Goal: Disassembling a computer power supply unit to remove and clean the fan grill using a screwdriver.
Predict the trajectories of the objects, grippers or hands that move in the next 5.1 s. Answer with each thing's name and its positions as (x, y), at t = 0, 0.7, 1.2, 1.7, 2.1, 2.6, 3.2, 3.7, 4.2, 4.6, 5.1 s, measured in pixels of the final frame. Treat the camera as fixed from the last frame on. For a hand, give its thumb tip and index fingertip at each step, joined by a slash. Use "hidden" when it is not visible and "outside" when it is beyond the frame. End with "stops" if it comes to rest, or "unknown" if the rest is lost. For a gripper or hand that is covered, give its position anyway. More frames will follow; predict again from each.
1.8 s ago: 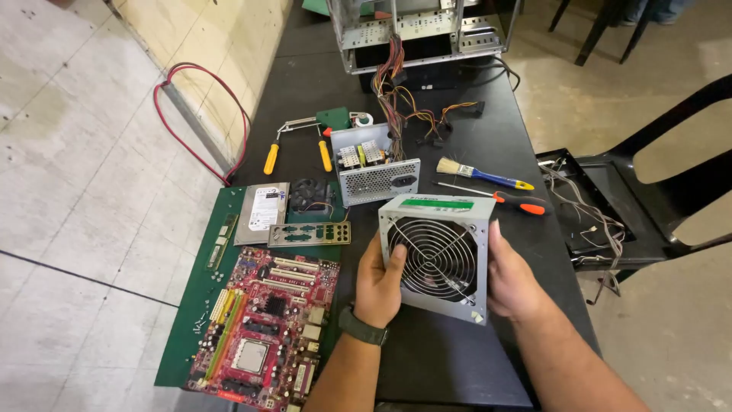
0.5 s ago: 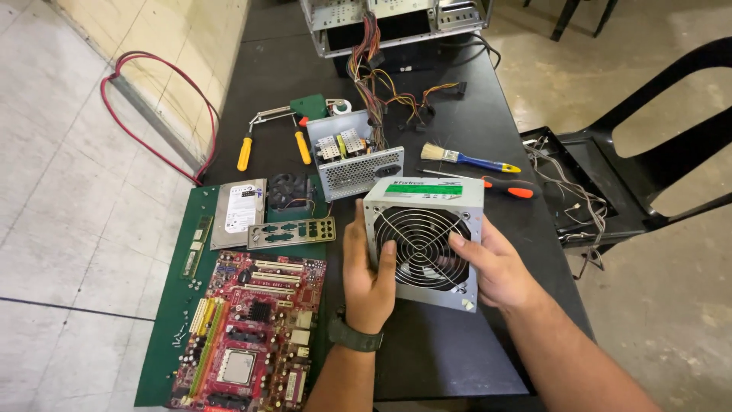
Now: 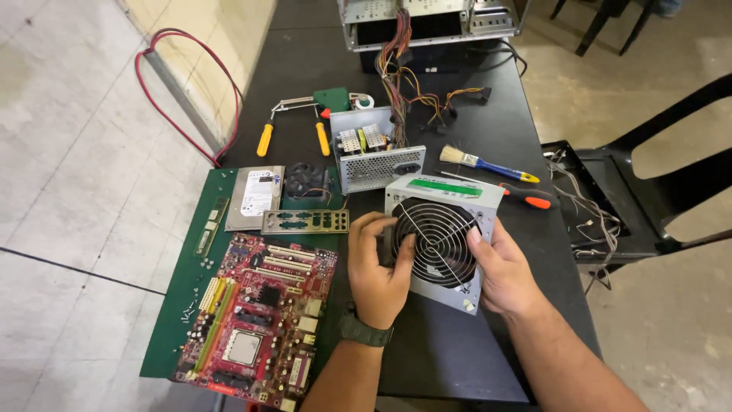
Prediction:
gray power supply cover with fan: (440, 241) (458, 217) (430, 237) (422, 240) (414, 249) (441, 223) (451, 226) (448, 268) (441, 277) stops
round wire fan grill: (435, 243) (457, 262) (463, 285) (477, 273) (491, 264) (426, 314) (416, 373) stops
left hand: (410, 233)/(396, 221) (399, 261)/(393, 262) (402, 305)/(400, 308) (403, 257)/(405, 265) (452, 231)/(413, 242) (367, 264)/(345, 295) (368, 274)/(365, 288) (439, 243)/(451, 205) (434, 235)/(442, 224) (434, 239)/(441, 228) (435, 243)/(443, 234)
right hand: (473, 229)/(464, 202) (511, 205)/(484, 190) (481, 223)/(460, 208) (468, 233)/(458, 210) (451, 233)/(444, 203) (493, 211)/(477, 190) (508, 212)/(481, 190) (487, 235)/(468, 216) (486, 240)/(462, 247) (480, 251)/(463, 242) (479, 263)/(460, 249)

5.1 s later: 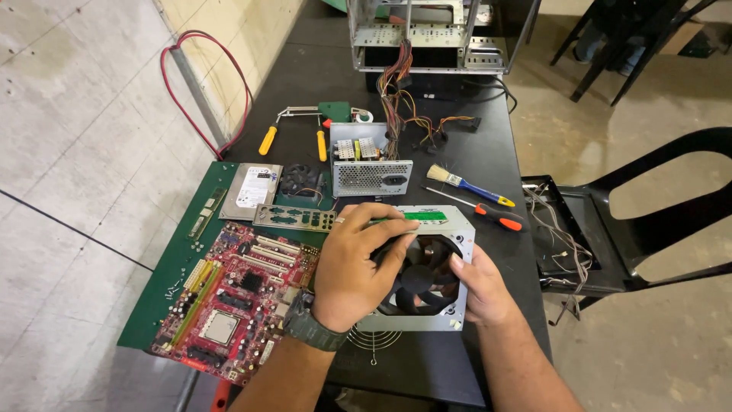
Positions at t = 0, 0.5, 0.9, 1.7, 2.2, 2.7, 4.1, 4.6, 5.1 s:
gray power supply cover with fan: (414, 270) (413, 271) (411, 276) (413, 276) (414, 277) (415, 276) (409, 280) (405, 283) (433, 258)
left hand: (409, 234)/(417, 226) (408, 236)/(417, 227) (407, 236)/(416, 228) (404, 238)/(413, 227) (404, 240)/(414, 229) (406, 239)/(415, 226) (376, 242)/(384, 231) (374, 242)/(382, 237) (355, 313)/(358, 316)
right hand: (447, 259)/(433, 246) (446, 262)/(430, 247) (443, 266)/(428, 246) (440, 265)/(426, 250) (442, 265)/(429, 249) (444, 262)/(432, 249) (442, 260)/(429, 251) (434, 263)/(420, 250) (468, 240)/(448, 225)

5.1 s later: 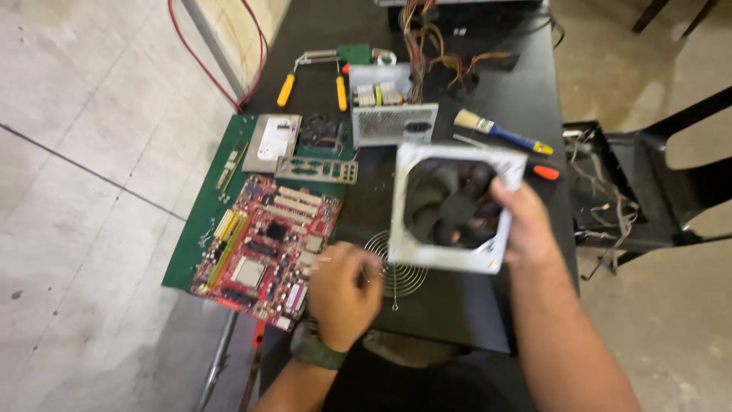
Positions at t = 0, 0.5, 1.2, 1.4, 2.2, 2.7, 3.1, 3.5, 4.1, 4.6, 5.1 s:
gray power supply cover with fan: (454, 207) (458, 194) (445, 202) (442, 207) (436, 208) stops
round wire fan grill: (395, 263) (413, 289) (433, 254) (457, 218) (455, 206) (454, 207) (448, 207) stops
left hand: (373, 262)/(376, 265) (417, 326)/(406, 265) (436, 301)/(436, 226) (443, 272)/(464, 202) (450, 259)/(475, 193) (447, 259)/(478, 196) (462, 263)/(473, 202) (451, 250)/(456, 238) (449, 243)/(444, 264) (462, 248)/(456, 271) (451, 244)/(449, 268)
right hand: (492, 187)/(472, 173) (498, 168)/(469, 168) (488, 171)/(458, 169) (500, 168)/(450, 171) (498, 169)/(450, 175) (492, 170)/(451, 174) (488, 172)/(451, 173) (488, 170)/(451, 180) (491, 167)/(445, 175) (494, 168)/(449, 174) (491, 172)/(451, 178)

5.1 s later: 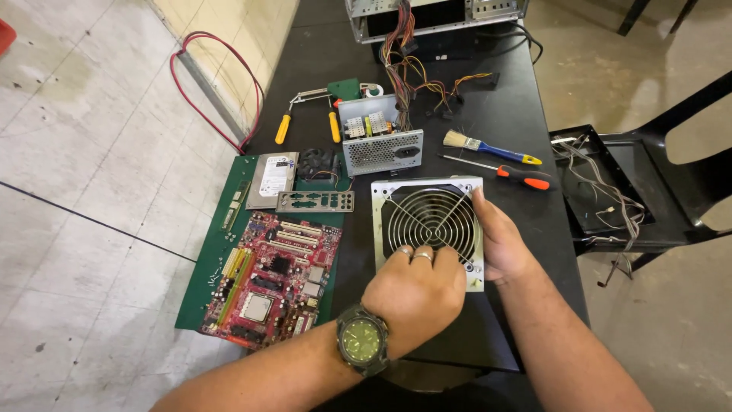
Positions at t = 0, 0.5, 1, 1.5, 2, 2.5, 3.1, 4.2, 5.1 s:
gray power supply cover with fan: (428, 233) (427, 234) (425, 234) (425, 234) (425, 234) (425, 234) (426, 232) (478, 192) (545, 158)
round wire fan grill: (430, 229) (429, 229) (426, 229) (426, 230) (426, 231) (427, 230) (428, 228) (477, 188) (552, 153)
left hand: (438, 264)/(440, 288) (428, 260)/(432, 291) (426, 259)/(428, 288) (435, 252)/(432, 261) (438, 273)/(426, 273) (438, 268)/(427, 271) (440, 262)/(425, 267) (379, 204)/(370, 216) (444, 191)/(445, 184)
right hand: (477, 189)/(440, 198) (473, 189)/(434, 193) (462, 199)/(436, 200) (457, 207)/(442, 200) (456, 211)/(438, 199) (456, 210)/(441, 202) (459, 209)/(444, 198) (513, 170)/(504, 163) (592, 149)/(564, 138)

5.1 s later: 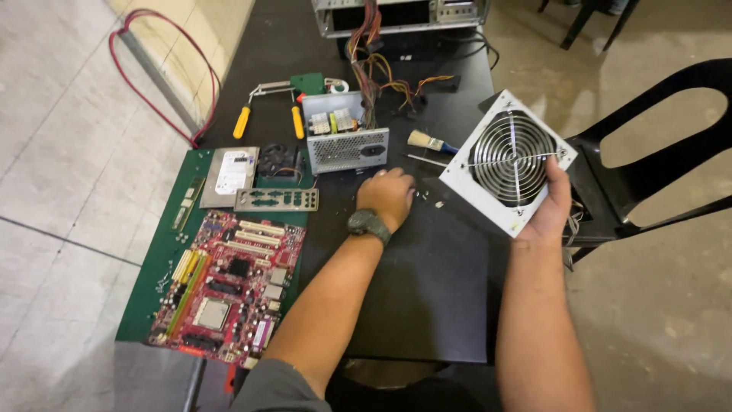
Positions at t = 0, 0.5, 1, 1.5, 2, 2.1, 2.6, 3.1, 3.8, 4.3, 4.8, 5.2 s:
gray power supply cover with fan: (508, 162) (417, 211) (381, 251) (383, 253) (379, 253) (381, 252) (380, 255) (382, 254) (382, 258) (385, 257) (386, 249) (382, 249)
round wire fan grill: (514, 158) (416, 205) (382, 245) (382, 248) (378, 251) (380, 251) (377, 253) (380, 252) (380, 254) (383, 253) (383, 243) (378, 241)
small silver screw: hidden (365, 172) (399, 196) hidden hidden hidden (409, 208) (410, 207) (409, 206) (408, 206) (411, 198) (404, 200)
left hand: (411, 191)/(412, 185) (362, 180)/(358, 171) (390, 193)/(400, 192) (412, 202)/(412, 201) (415, 206)/(403, 211) (415, 204)/(403, 210) (400, 210)/(404, 205) (398, 206)/(412, 205) (406, 210)/(406, 203) (402, 214)/(413, 191) (333, 248)/(325, 235) (352, 242)/(359, 224)
right hand: (550, 155)/(524, 143) (445, 184)/(429, 181) (402, 217)/(394, 211) (402, 224)/(388, 209) (398, 225)/(385, 209) (399, 224)/(385, 206) (397, 228)/(385, 207) (401, 229)/(387, 208) (401, 227)/(387, 208) (401, 227)/(389, 210) (408, 215)/(395, 212) (392, 216)/(386, 205)

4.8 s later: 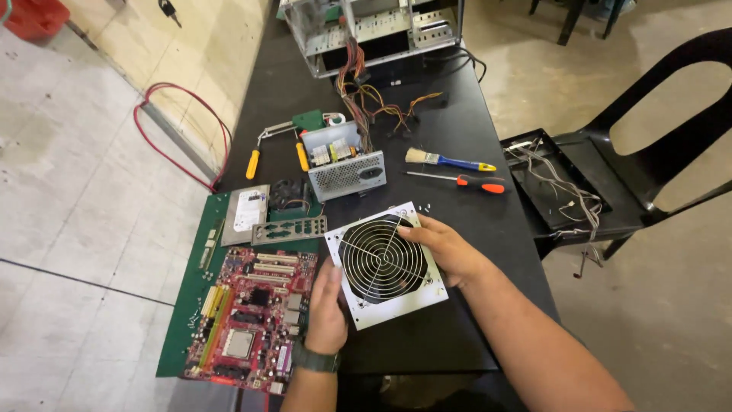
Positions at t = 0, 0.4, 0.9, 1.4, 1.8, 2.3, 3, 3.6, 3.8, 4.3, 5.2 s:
orange and black screwdriver: (462, 180) (462, 180) (462, 180) (462, 180) (462, 180) (464, 182) (451, 174) (460, 210) (457, 208) (413, 204) (391, 204)
small silver screw: (404, 213) (398, 216) (396, 219) (393, 220) (395, 217) (397, 219) (393, 223) (377, 228) (379, 227) (387, 223) (381, 227)
left hand: (334, 269)/(330, 258) (353, 261)/(359, 244) (355, 262)/(358, 246) (353, 266)/(356, 250) (355, 265)/(356, 246) (359, 263)/(358, 246) (359, 263)/(358, 245) (346, 267)/(353, 245) (347, 267)/(354, 244) (357, 263)/(355, 244) (348, 271)/(355, 248)
right hand: (400, 229)/(390, 228) (386, 232)/(382, 222) (384, 234)/(383, 231) (383, 237)/(380, 236) (446, 199)/(451, 201) (469, 195)/(469, 175) (442, 194)/(449, 176) (450, 237)/(452, 212) (444, 238)/(445, 215) (399, 237)/(381, 196) (333, 202)/(415, 214)

